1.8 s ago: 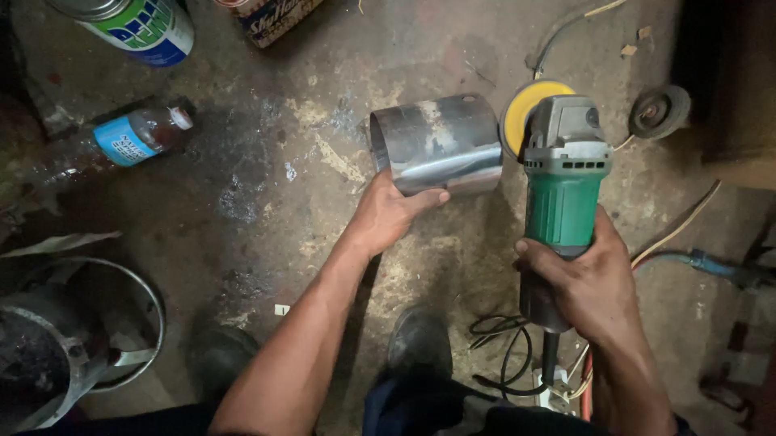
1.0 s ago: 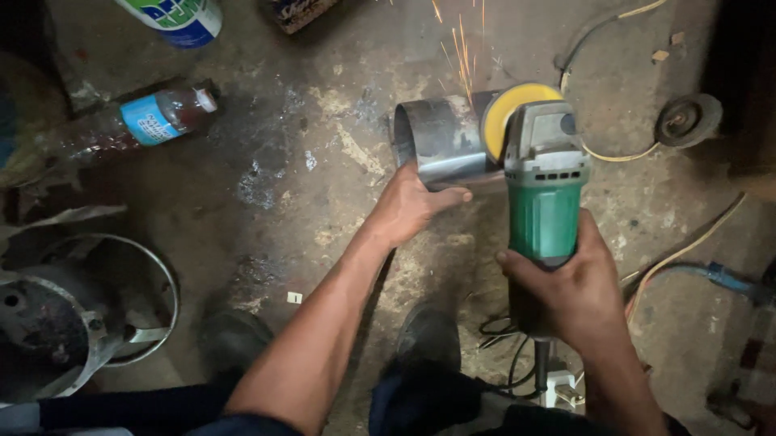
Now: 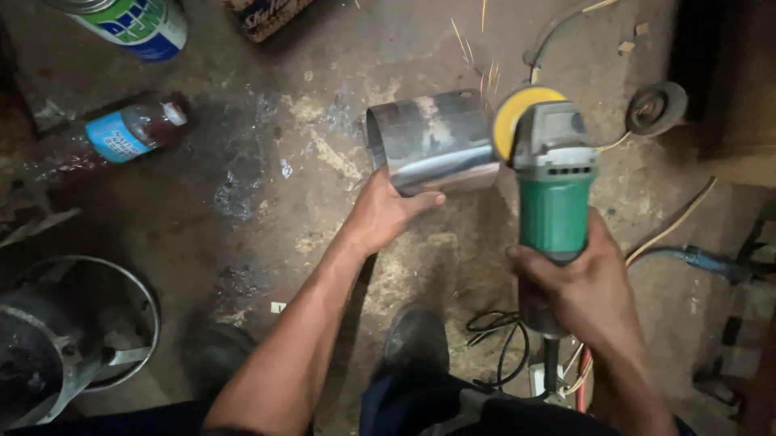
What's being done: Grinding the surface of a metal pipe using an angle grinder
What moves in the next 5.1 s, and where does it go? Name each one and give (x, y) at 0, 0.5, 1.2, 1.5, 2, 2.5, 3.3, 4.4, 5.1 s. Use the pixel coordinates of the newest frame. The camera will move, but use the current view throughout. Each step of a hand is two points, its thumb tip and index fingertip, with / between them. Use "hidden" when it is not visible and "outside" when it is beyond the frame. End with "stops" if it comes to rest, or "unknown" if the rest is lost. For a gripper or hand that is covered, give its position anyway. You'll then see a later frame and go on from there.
short steel pipe: (433, 143) (435, 142) (417, 143) (429, 140) (435, 143) (433, 140) stops
green angle grinder with yellow disc: (553, 208) (561, 203) (478, 218) (467, 222) (572, 208) (551, 200) (461, 219) (548, 193) (467, 215)
left hand: (437, 204)/(430, 168) (439, 205)/(431, 168) (425, 203)/(431, 171) (425, 203)/(431, 178) (439, 201)/(434, 172) (440, 202)/(427, 168) (425, 197)/(434, 174) (441, 202)/(429, 164) (421, 200)/(435, 174)
right hand: (517, 258)/(549, 216) (524, 252)/(549, 222) (453, 273)/(478, 226) (440, 277)/(466, 230) (538, 256)/(565, 218) (519, 250)/(546, 216) (436, 278)/(463, 228) (514, 245)/(536, 215) (449, 274)/(472, 227)

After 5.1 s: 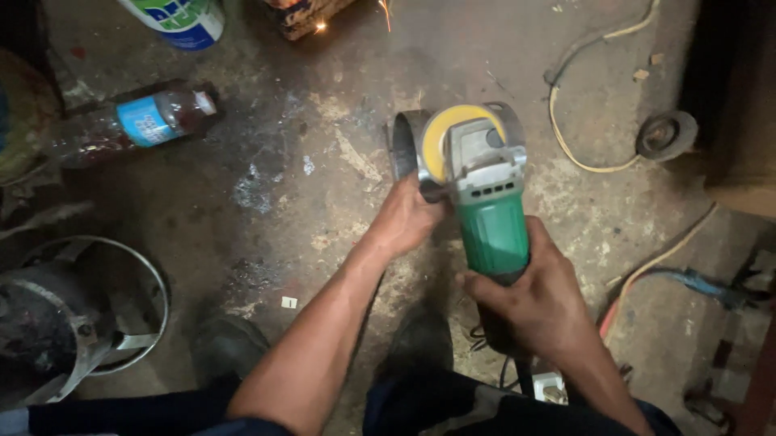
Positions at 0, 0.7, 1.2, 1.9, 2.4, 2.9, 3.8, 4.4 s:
green angle grinder with yellow disc: (493, 225) (614, 220) (579, 212) (495, 216) (609, 218) (587, 211) (517, 217) (604, 214)
left hand: (446, 207)/(462, 183) (467, 209)/(459, 178) (462, 210)/(460, 173) (452, 207)/(461, 177) (472, 205)/(470, 173) (466, 201)/(467, 174) stops
right hand: (472, 281)/(497, 237) (573, 264)/(602, 238) (542, 258)/(568, 237) (468, 277)/(494, 222) (564, 262)/(595, 237) (551, 260)/(576, 232) (493, 272)/(519, 221) (567, 262)/(592, 231)

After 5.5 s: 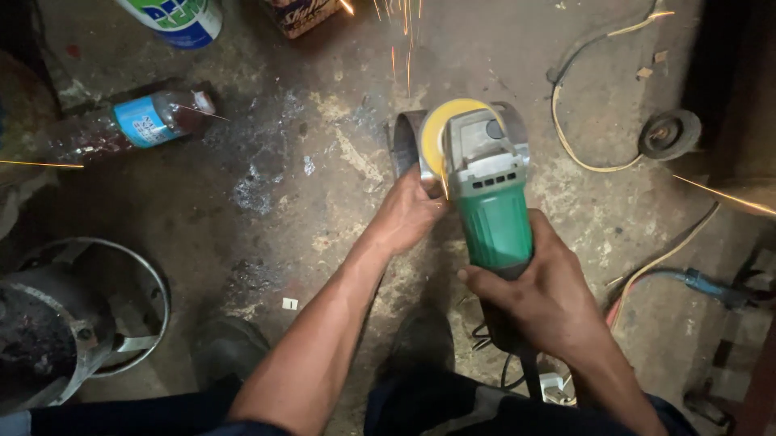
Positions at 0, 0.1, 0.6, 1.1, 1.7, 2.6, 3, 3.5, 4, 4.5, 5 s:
green angle grinder with yellow disc: (495, 220) (513, 215) (622, 212) (589, 206) (501, 213) (615, 204) (588, 209) (504, 218) (536, 214) (600, 212) (566, 211)
left hand: (454, 206)/(456, 168) (456, 205)/(461, 170) (470, 202)/(474, 177) (472, 205)/(469, 168) (465, 202)/(465, 169) (467, 208)/(465, 174) (468, 208)/(465, 168) (460, 208)/(458, 171) stops
right hand: (473, 279)/(491, 230) (491, 273)/(516, 224) (584, 258)/(611, 225) (552, 257)/(580, 225) (476, 273)/(498, 221) (574, 255)/(604, 220) (550, 257)/(579, 224) (481, 273)/(504, 229) (504, 265)/(537, 230) (564, 260)/(587, 229) (532, 259)/(558, 227)

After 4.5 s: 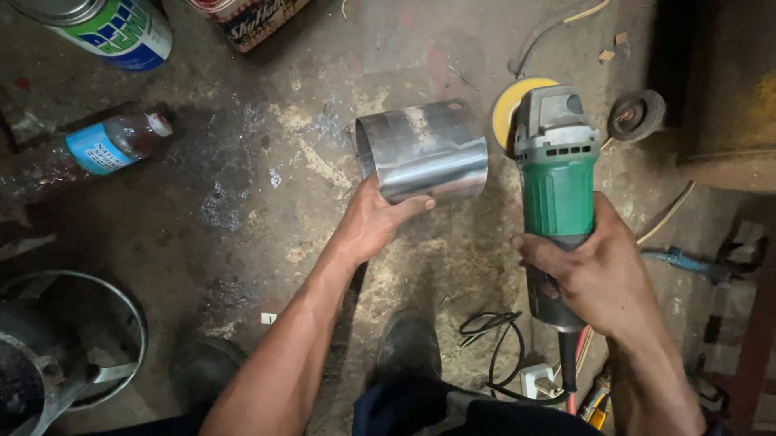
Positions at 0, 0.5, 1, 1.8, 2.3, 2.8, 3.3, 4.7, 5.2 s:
green angle grinder with yellow disc: (557, 196) (524, 199) (449, 220) (559, 202) (519, 205) (448, 226) (535, 201) (470, 222) (562, 205)
right hand: (528, 247)/(547, 214) (496, 250)/(519, 215) (431, 278)/(453, 230) (527, 250)/(551, 219) (490, 254)/(517, 208) (429, 285)/(452, 235) (509, 252)/(530, 214) (448, 280)/(468, 230) (525, 254)/(550, 226)

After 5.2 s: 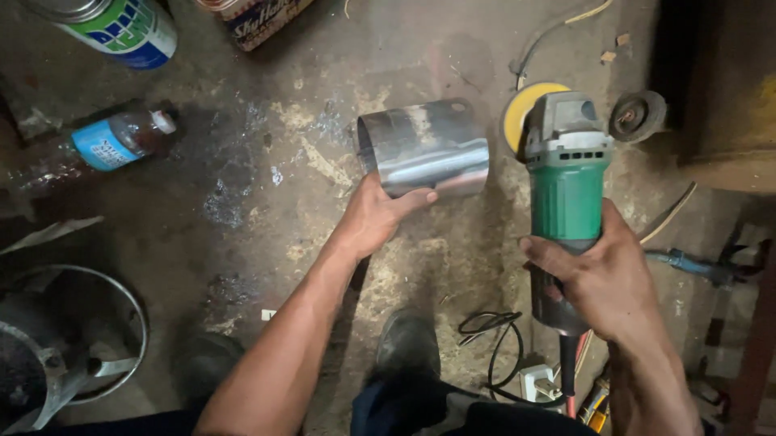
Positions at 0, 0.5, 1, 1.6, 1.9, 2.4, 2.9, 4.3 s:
short steel pipe: (424, 149) (420, 149) (403, 150) (417, 151) (413, 149) (405, 145) (401, 140) (408, 139)
green angle grinder with yellow disc: (566, 200) (539, 192) (462, 208) (527, 200) (563, 209) (553, 221) (541, 235) (524, 199)
left hand: (429, 201)/(427, 173) (427, 202)/(423, 167) (417, 201)/(419, 171) (427, 205)/(419, 169) (418, 203)/(406, 171) (395, 198)/(379, 170) (400, 169)/(386, 158) (414, 192)/(408, 173)
right hand: (529, 249)/(554, 221) (508, 244)/(532, 216) (445, 266)/(464, 221) (504, 251)/(523, 208) (532, 252)/(545, 230) (524, 253)/(526, 239) (518, 265)/(513, 257) (488, 239)/(515, 213)

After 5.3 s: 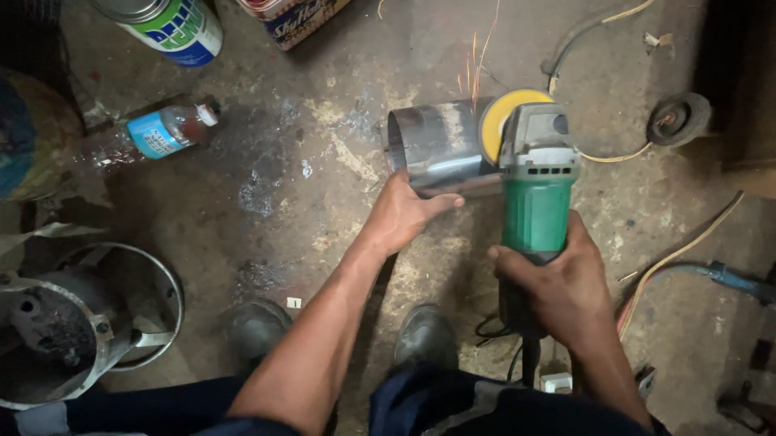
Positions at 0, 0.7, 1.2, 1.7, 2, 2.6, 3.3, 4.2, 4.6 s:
green angle grinder with yellow disc: (536, 212) (472, 226) (585, 211) (576, 211) (529, 214) (474, 220) (590, 207) (470, 222) (535, 209)
right hand: (500, 256)/(531, 229) (447, 279)/(472, 233) (544, 256)/(580, 225) (538, 259)/(568, 226) (499, 264)/(526, 230) (455, 274)/(480, 236) (550, 257)/(573, 226) (450, 278)/(474, 235) (509, 262)/(533, 225)

